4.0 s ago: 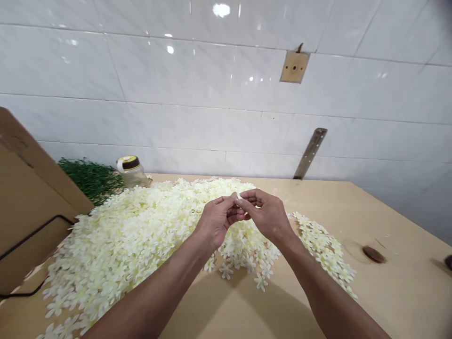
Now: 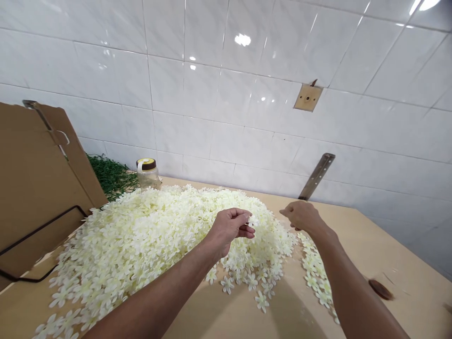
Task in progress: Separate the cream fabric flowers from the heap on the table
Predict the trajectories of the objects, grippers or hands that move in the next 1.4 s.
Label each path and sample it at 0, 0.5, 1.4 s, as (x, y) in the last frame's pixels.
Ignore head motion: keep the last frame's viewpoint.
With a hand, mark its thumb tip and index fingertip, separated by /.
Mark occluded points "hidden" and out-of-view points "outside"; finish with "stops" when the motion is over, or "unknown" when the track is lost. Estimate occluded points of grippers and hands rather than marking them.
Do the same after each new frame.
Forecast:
small bunch of cream fabric flowers: (252, 220) (245, 214) (252, 213)
left hand: (251, 216)/(251, 218) (244, 208)/(245, 212) (250, 209)/(252, 210)
right hand: (280, 212)/(287, 220) (247, 211)/(247, 208) (255, 207)/(254, 210)

